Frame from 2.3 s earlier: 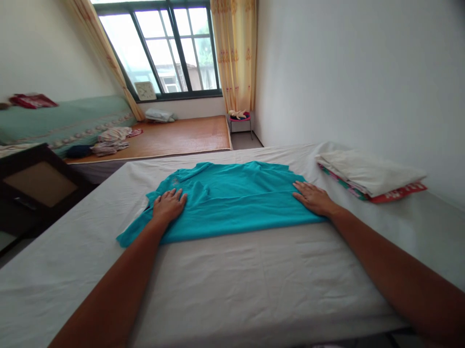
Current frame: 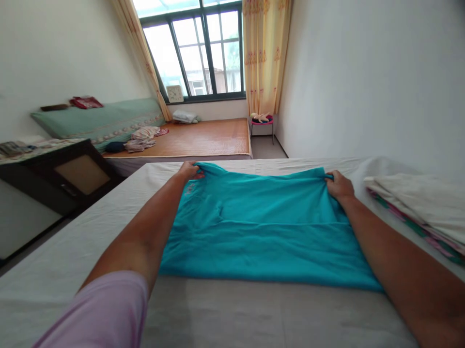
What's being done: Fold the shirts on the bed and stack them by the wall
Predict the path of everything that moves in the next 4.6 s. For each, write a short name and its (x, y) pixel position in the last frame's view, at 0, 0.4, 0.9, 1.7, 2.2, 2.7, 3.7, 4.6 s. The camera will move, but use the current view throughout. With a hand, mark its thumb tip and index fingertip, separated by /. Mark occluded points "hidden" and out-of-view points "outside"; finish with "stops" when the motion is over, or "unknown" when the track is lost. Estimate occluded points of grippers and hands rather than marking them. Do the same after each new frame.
turquoise T-shirt: (262, 224) (265, 220) (265, 237) (258, 235) (256, 235) (253, 231) (251, 229) (219, 226)
left hand: (202, 167)/(202, 164) (183, 173)/(187, 165) (165, 204)/(167, 200) (181, 201)/(185, 196) (211, 222)/(214, 221) (225, 230)/(223, 207) (183, 208)/(180, 200) (183, 209)/(181, 201)
right hand: (325, 178)/(325, 174) (339, 176)/(337, 168) (362, 209)/(345, 205) (301, 235)/(290, 224) (321, 221)/(311, 214) (315, 222)/(310, 209) (345, 219)/(357, 213) unknown

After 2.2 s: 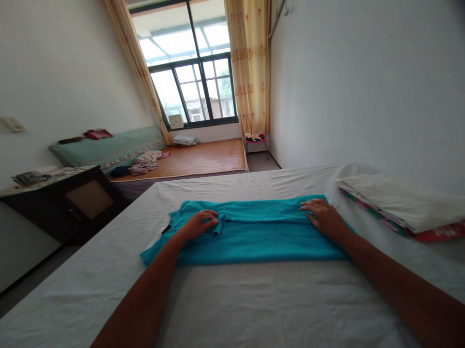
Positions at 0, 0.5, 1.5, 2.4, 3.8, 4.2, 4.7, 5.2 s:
turquoise T-shirt: (254, 230) (252, 230) (251, 229) (224, 230) hidden (213, 236) (221, 234) (219, 234)
left hand: (217, 221)/(220, 223) (228, 228)/(226, 211) (192, 215)/(189, 210) (192, 216)/(190, 210) (178, 214)/(182, 210) (181, 206)/(188, 200) (210, 218)/(213, 212) (196, 215)/(199, 208)
right hand: (304, 214)/(297, 211) (301, 217)/(298, 208) (325, 213)/(335, 208) unknown

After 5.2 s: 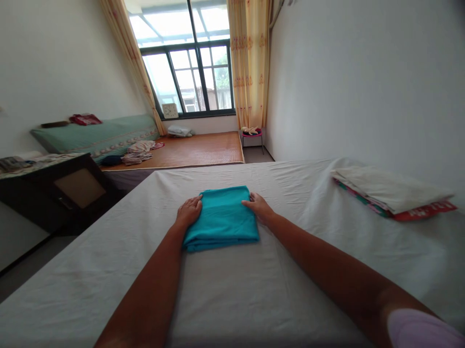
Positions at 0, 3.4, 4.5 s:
turquoise T-shirt: (222, 218) (228, 210) (95, 239)
white shirt: (392, 189) (247, 194) (156, 219)
pink shirt: hidden (251, 205) (166, 211)
red shirt with white lettering: (425, 210) (261, 207) (168, 222)
green and pink striped shirt: (365, 201) (267, 218) hidden
left hand: (200, 201)/(201, 196) (204, 193)/(207, 193) (128, 210)/(132, 206)
right hand: (240, 201)/(241, 195) (272, 184)/(265, 187) unknown

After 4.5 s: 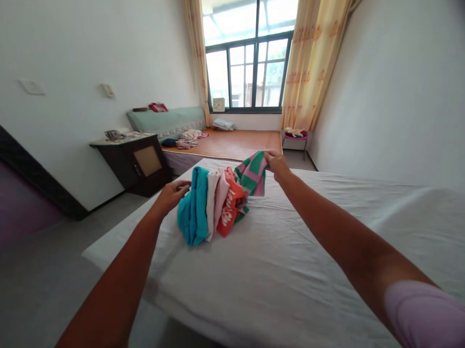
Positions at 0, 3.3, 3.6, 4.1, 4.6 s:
turquoise T-shirt: (193, 208) (158, 238) stops
white shirt: (212, 201) (192, 217) (184, 198) stops
pink shirt: (221, 196) (226, 172) (242, 179) (214, 148) (216, 207)
left hand: (195, 187)/(195, 184) (186, 182)/(183, 180) (176, 151)/(173, 150) unknown

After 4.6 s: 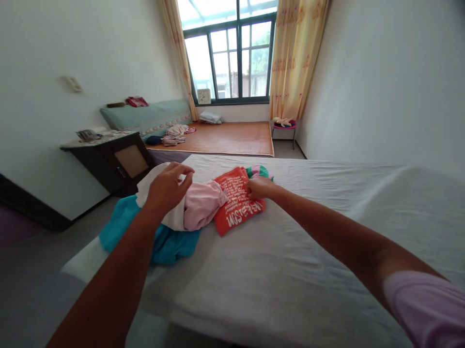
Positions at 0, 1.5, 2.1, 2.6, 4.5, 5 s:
red shirt with white lettering: hidden (174, 155) (193, 193) (184, 197) (182, 196) (180, 196)
green and pink striped shirt: (259, 174) (258, 177) (247, 186) (220, 188) (256, 189) (256, 189)
orange shirt: hidden (236, 202) (236, 202) hidden (213, 145) (239, 187)
left hand: (190, 175)/(192, 174) (146, 123)/(148, 119) (194, 184)/(195, 186) (189, 184)/(190, 184) (188, 185)/(191, 184) (168, 208)/(170, 192)

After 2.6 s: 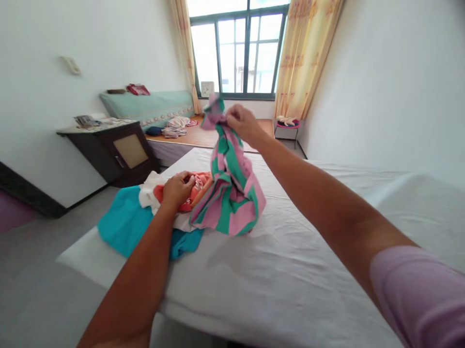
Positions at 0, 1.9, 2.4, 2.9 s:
white shirt: (153, 193) (153, 193) (153, 193) (192, 165)
pink shirt: (217, 206) (217, 206) (217, 206) (231, 185)
red shirt with white lettering: (190, 190) (188, 190) (187, 189) (179, 117)
green and pink striped shirt: (230, 184) (264, 187) (264, 187) (244, 176)
orange shirt: hidden (229, 137) (245, 184) hidden
left hand: (194, 177)/(194, 178) (193, 179)/(195, 177) (172, 201)/(174, 185) (169, 132)/(166, 129)
right hand: (233, 123)/(236, 123) (268, 99)/(274, 101) (261, 184)/(261, 169) unknown

